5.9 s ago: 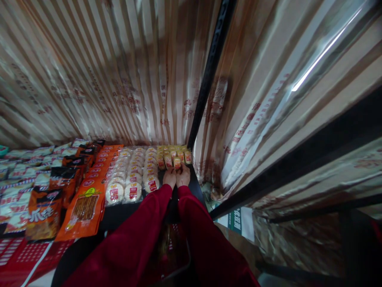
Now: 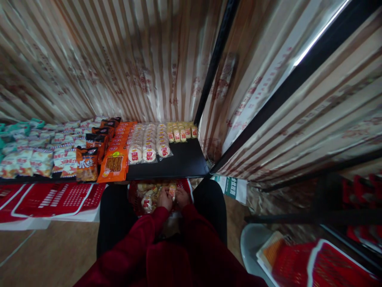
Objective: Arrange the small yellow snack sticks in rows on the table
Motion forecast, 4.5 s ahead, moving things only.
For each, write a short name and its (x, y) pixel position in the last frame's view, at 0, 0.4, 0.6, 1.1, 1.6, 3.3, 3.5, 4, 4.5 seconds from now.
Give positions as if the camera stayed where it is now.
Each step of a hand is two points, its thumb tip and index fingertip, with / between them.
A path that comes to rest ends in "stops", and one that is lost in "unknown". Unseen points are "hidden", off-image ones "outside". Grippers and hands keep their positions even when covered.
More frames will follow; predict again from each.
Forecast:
small yellow snack packet: (172, 192) (177, 191) (180, 188) (183, 175) (185, 163) (193, 138) (193, 136) (192, 132) (191, 132)
left hand: (169, 195)/(169, 190) (174, 194)/(175, 189) (176, 192)/(177, 187) (178, 180)/(180, 176) (180, 168)/(182, 163) (192, 143)/(192, 140) stops
right hand: (173, 189)/(173, 189) (180, 191)/(179, 186) (182, 191)/(182, 184) (185, 180)/(187, 174) (189, 171)/(188, 162) (193, 145)/(196, 140) (192, 145)/(196, 139) unknown

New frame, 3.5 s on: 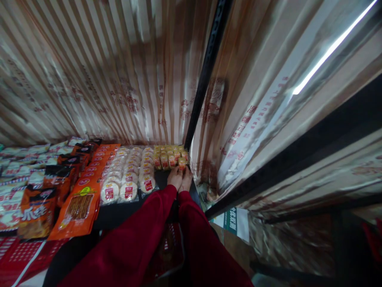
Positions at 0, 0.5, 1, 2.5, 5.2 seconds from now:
left hand: (180, 171)/(181, 167) (180, 170)/(183, 166) (178, 170)/(180, 166) (175, 207)/(178, 201) unknown

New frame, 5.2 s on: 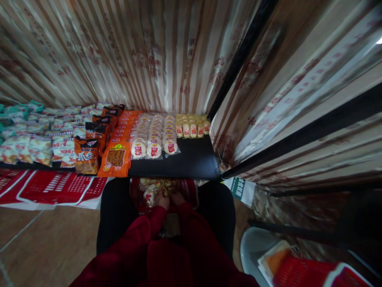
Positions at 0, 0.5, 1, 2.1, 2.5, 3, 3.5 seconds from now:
small yellow snack packet: hidden (169, 193) (174, 194) (184, 181) (189, 172) (194, 166) (199, 157)

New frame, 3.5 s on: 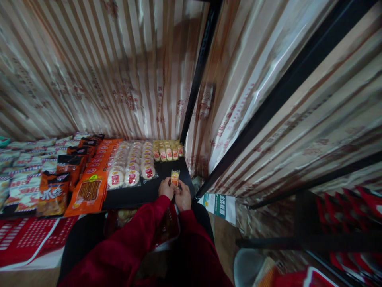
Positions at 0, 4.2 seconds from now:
small yellow snack packet: (174, 179) (180, 154)
left hand: (172, 184)/(172, 179) (171, 193)/(175, 191)
right hand: (178, 188)/(177, 181) (171, 193)/(169, 185)

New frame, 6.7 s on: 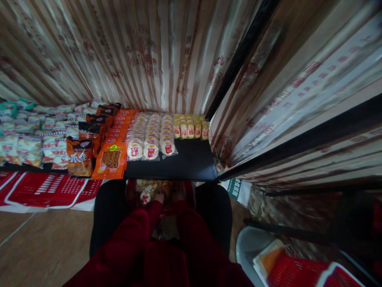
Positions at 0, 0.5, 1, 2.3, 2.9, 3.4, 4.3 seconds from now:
small yellow snack packet: hidden hidden (171, 197) (179, 174) (186, 163) (186, 151) (183, 136)

